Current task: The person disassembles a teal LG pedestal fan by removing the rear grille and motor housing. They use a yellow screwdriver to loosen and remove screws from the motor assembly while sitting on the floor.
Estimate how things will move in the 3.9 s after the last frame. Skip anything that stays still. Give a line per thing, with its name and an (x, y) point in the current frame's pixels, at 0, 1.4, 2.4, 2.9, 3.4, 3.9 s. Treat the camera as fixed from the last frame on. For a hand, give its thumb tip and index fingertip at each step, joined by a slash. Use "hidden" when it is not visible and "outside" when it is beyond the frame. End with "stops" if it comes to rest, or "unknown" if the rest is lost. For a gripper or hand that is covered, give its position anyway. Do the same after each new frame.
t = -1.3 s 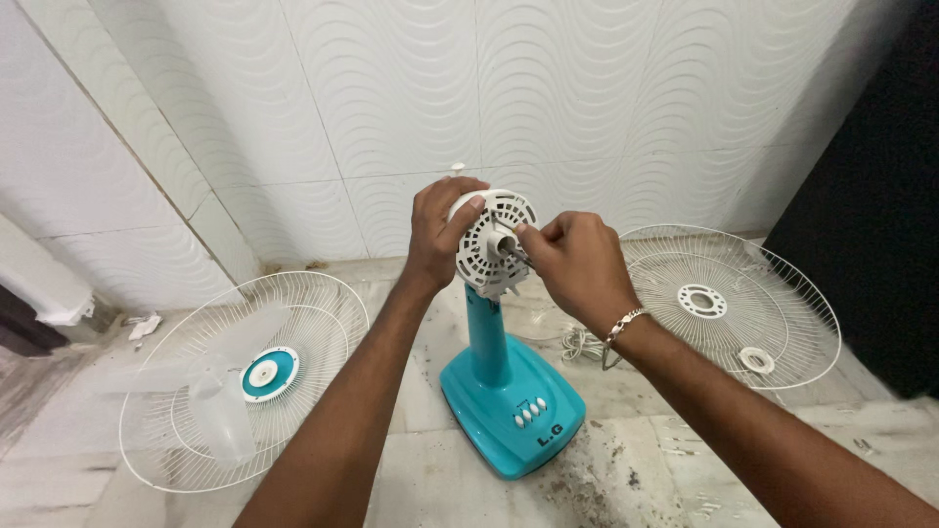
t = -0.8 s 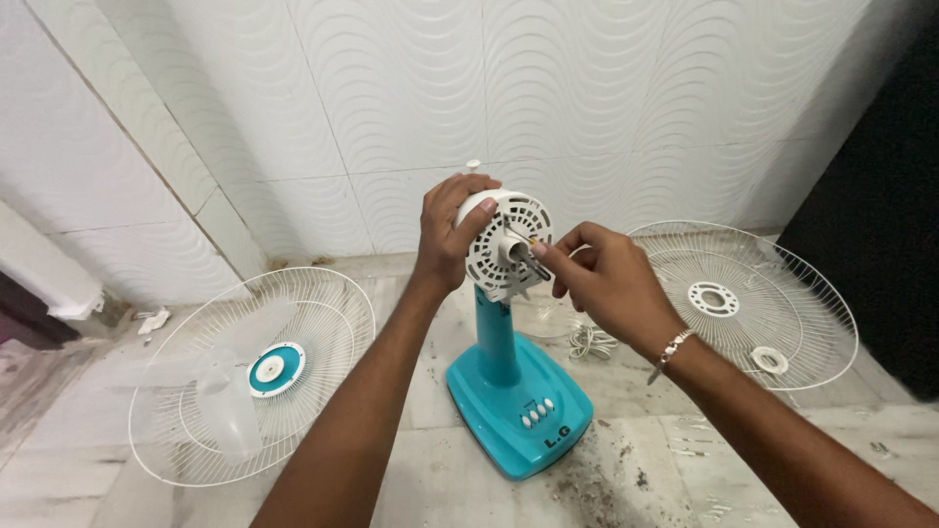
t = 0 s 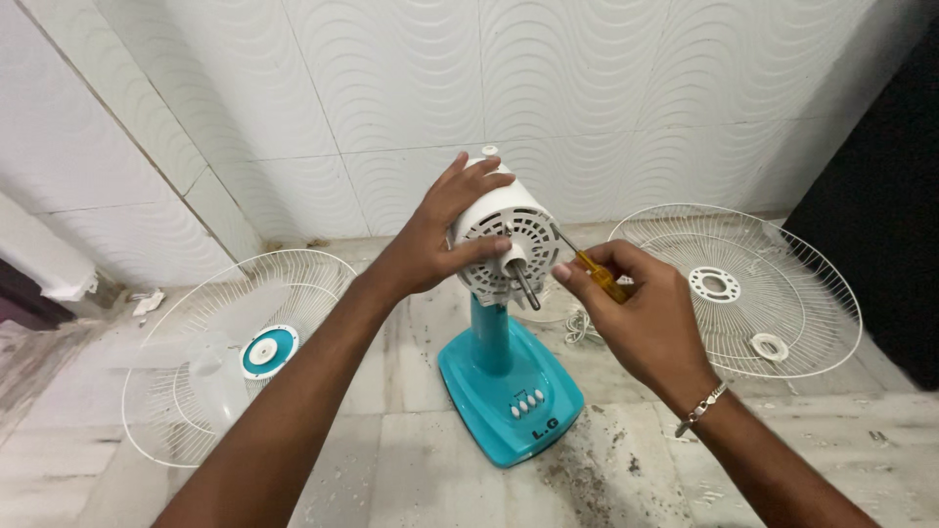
yellow screwdriver: (594, 268) (561, 268) (532, 244) (529, 241) (535, 240) (541, 242)
right hand: (561, 275)/(577, 275) (555, 275)/(557, 259) (538, 269)/(554, 270) (535, 247)/(541, 272) (546, 240)/(531, 257) (558, 232)/(538, 250)

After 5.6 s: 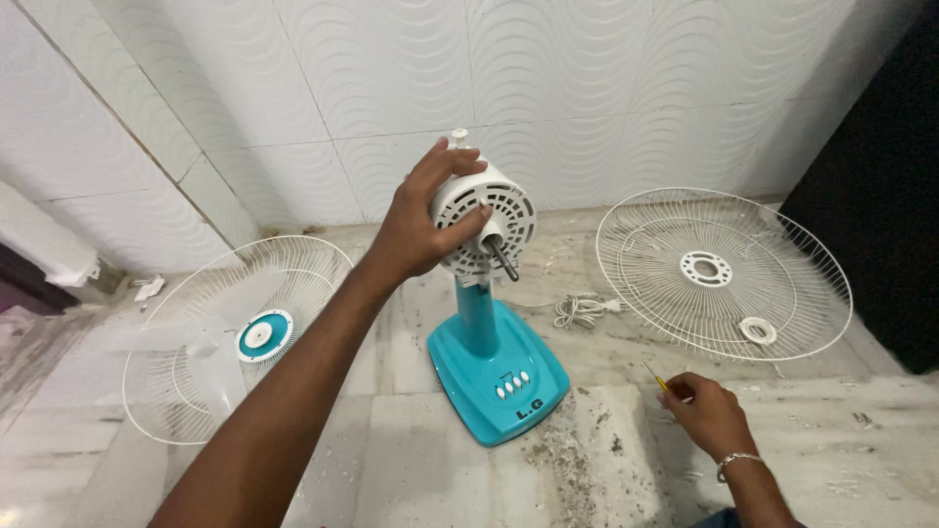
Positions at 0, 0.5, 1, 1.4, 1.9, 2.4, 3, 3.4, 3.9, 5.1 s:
yellow screwdriver: (663, 386) (667, 390) (688, 416) stops
left hand: (484, 215)/(480, 173) (483, 210)/(481, 165) (405, 239)/(407, 205) (494, 381)/(489, 384) (671, 372)/(659, 352) (781, 374)/(769, 353) (672, 387)/(660, 370) (641, 384)/(632, 371) (622, 379)/(613, 366) (499, 318)/(532, 180)
right hand: (662, 397)/(670, 391) (667, 401)/(677, 390) (685, 364)/(691, 363) (709, 350)/(712, 350) (832, 360)/(839, 364) (867, 390)/(872, 389) (868, 426)/(882, 423) (865, 420)/(874, 416) (845, 418)/(850, 413) (606, 377)/(611, 364)

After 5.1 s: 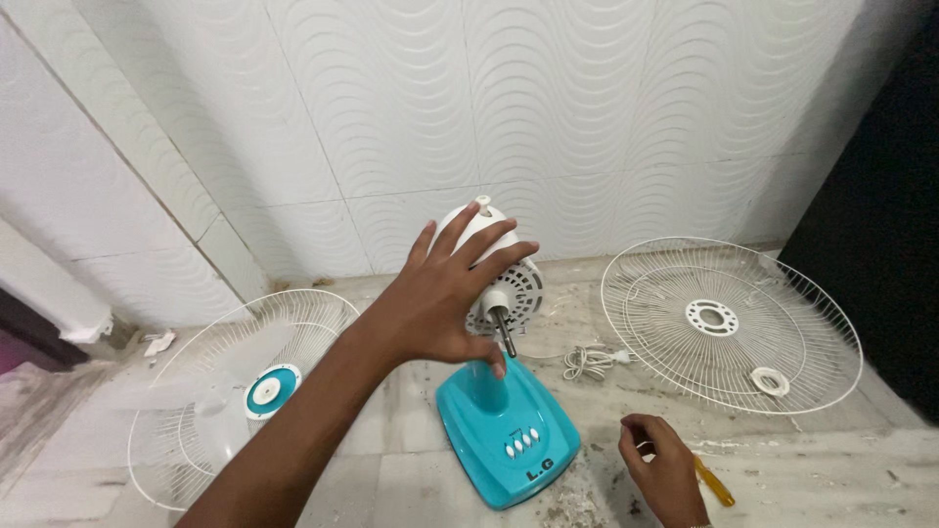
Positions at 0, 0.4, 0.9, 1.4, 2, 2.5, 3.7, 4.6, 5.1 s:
teal LG fan with white motor: (491, 370) (487, 363) (483, 357) (484, 359) (483, 350) stops
left hand: (508, 380)/(535, 245) (507, 301)/(509, 240) (487, 280)/(487, 219) (494, 298)/(492, 222) (505, 309)/(491, 209) (520, 309)/(495, 213) (463, 303)/(482, 208) (462, 292)/(476, 203) (471, 300)/(483, 209)
right hand: (622, 434)/(626, 419) (619, 433)/(622, 420) (624, 429)/(630, 418) (619, 392)/(613, 375) (568, 409)/(564, 403) (566, 436)/(563, 438) (576, 432)/(571, 436) (597, 416)/(593, 408) (594, 411)/(591, 402)

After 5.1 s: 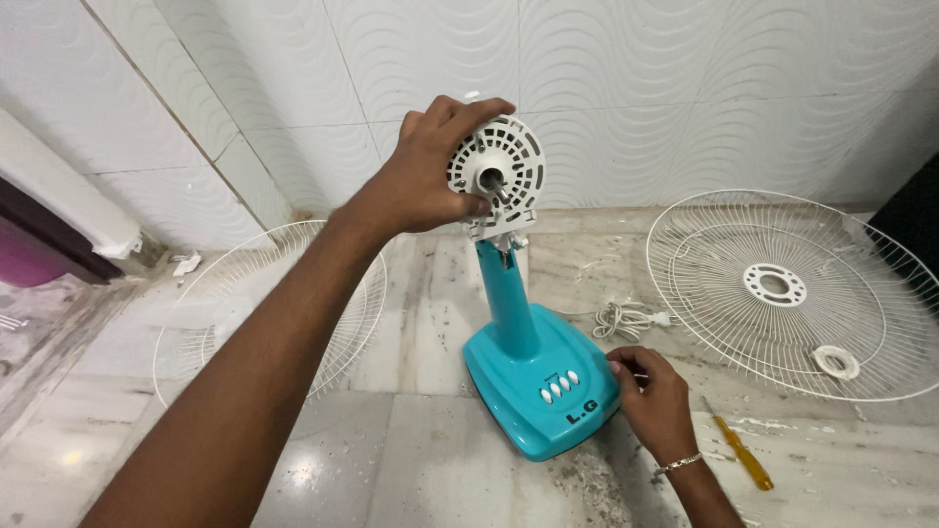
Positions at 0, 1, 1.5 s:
right hand: (617, 366)/(614, 355) (680, 411)/(688, 399) (668, 357)/(678, 348)

